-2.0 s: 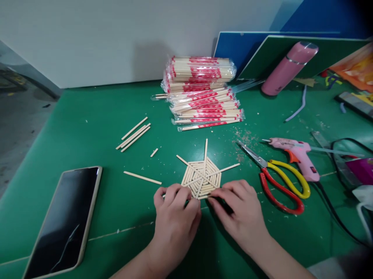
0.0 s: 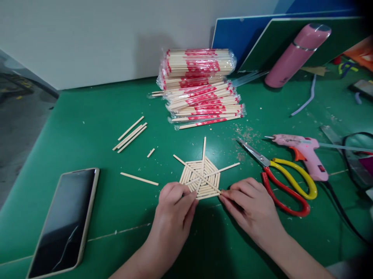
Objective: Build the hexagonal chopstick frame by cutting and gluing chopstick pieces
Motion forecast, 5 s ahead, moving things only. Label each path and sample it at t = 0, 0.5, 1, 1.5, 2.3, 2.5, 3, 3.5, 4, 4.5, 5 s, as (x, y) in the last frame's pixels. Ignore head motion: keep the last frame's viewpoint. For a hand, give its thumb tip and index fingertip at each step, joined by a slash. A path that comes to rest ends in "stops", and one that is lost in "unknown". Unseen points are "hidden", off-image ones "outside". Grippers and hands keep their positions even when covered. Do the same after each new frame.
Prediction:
left hand: (195, 198)/(200, 200) (197, 195)/(200, 204) (206, 214)/(211, 200) (217, 223)/(216, 202) (196, 204)/(198, 196) (197, 201)/(200, 198) (193, 200)/(200, 198) (194, 206)/(197, 195) (195, 204)/(197, 205) (192, 203)/(194, 217) (193, 201)/(194, 216)
right hand: (225, 197)/(221, 197) (225, 198)/(221, 196) (228, 199)/(224, 195) (228, 198)/(224, 199) (221, 201)/(223, 191) (218, 199)/(218, 192) stops

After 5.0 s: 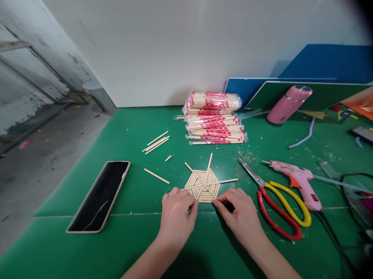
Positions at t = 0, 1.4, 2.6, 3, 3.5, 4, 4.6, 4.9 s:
left hand: (195, 200)/(194, 213) (197, 203)/(197, 205) (198, 200)/(201, 199) (198, 200)/(201, 199) (198, 198)/(201, 198) (198, 203)/(201, 191) (201, 208)/(207, 203) (200, 208)/(206, 204)

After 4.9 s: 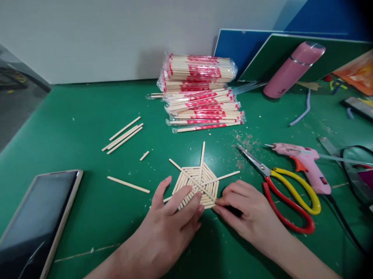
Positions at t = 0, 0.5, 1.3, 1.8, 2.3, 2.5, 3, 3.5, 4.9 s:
left hand: (196, 223)/(203, 214) (196, 222)/(206, 209) (190, 213)/(193, 215) (194, 214)/(196, 216) (190, 210)/(195, 212) (190, 210)/(194, 214) (192, 223)/(186, 223) (188, 214)/(186, 218) (119, 197)/(132, 192)
right hand: (218, 207)/(217, 210) (219, 208)/(217, 210) (219, 209)/(219, 212) (219, 210)/(220, 213) (219, 209)/(219, 213) (220, 208)/(219, 213) (220, 208)/(220, 211) (218, 208)/(219, 211) (250, 206)/(247, 200)

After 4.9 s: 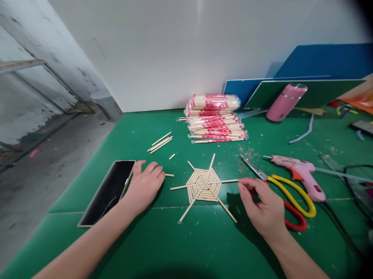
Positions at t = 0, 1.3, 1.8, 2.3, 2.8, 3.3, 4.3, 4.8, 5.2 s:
wooden chopstick piece: (164, 174) (199, 203) (202, 201) stops
left hand: (158, 175)/(164, 176) (191, 204)/(195, 204) (186, 203)/(191, 205) (191, 202)/(191, 204) (194, 201)/(196, 205) (193, 199)/(196, 200) (192, 199)/(196, 202) stops
right hand: (241, 189)/(239, 185) (220, 209)/(216, 205) (224, 206)/(220, 201) stops

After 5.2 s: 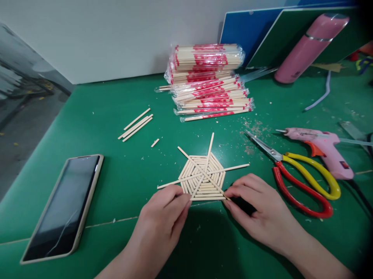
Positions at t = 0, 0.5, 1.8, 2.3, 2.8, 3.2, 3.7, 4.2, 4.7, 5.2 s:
wooden chopstick piece: (203, 199) (203, 199) (204, 199) (202, 205) (173, 149) (181, 154) (170, 155) (184, 165) (190, 170) (191, 168)
red and yellow scissors: (289, 168) (289, 168) (289, 168) (289, 168) (283, 165) (298, 162) (238, 191) (228, 196) (231, 198) (230, 199)
left hand: (186, 204)/(194, 204) (186, 203)/(193, 203) (187, 203)/(194, 204) (178, 212)/(186, 212) (164, 172)/(168, 173) (176, 173)/(180, 182) (168, 173)/(169, 178) (177, 186)/(177, 184) (182, 192)/(179, 190) (182, 190)/(185, 187)
right hand: (231, 200)/(225, 199) (230, 199)/(224, 199) (230, 201)/(225, 200) (267, 182)/(260, 172) (303, 174)/(299, 170) (324, 173)/(306, 163) (250, 234)/(241, 191) (236, 227)/(229, 194) (239, 220)/(232, 204) (238, 233)/(235, 212)

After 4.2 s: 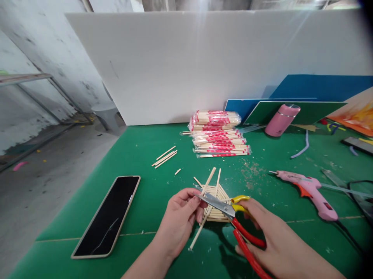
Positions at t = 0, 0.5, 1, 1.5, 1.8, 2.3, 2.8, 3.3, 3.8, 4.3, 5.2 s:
wooden chopstick piece: (207, 184) (211, 187) (210, 187) (212, 190) (212, 190) (214, 193) (213, 193) (213, 196) (216, 198) stops
red and yellow scissors: (234, 217) (237, 219) (236, 219) (238, 220) (237, 221) (237, 225) (234, 221) (236, 227) (238, 229) stops
left hand: (203, 196)/(202, 196) (206, 199)/(204, 200) (206, 199)/(206, 200) (207, 200)/(207, 202) (207, 201)/(208, 203) (207, 206)/(210, 208) (206, 206)/(207, 214) (206, 207)/(209, 215) (209, 208)/(212, 217) (210, 209)/(214, 220) (214, 213)/(217, 220)
right hand: (240, 240)/(235, 214) (243, 234)/(238, 222) (242, 244)/(239, 228) (246, 253)/(244, 230) (243, 240)/(243, 233) (239, 253)/(237, 224) (236, 253)/(238, 224) (243, 249)/(239, 231) (240, 248)/(240, 233) (237, 251)/(242, 232) (238, 254)/(245, 234)

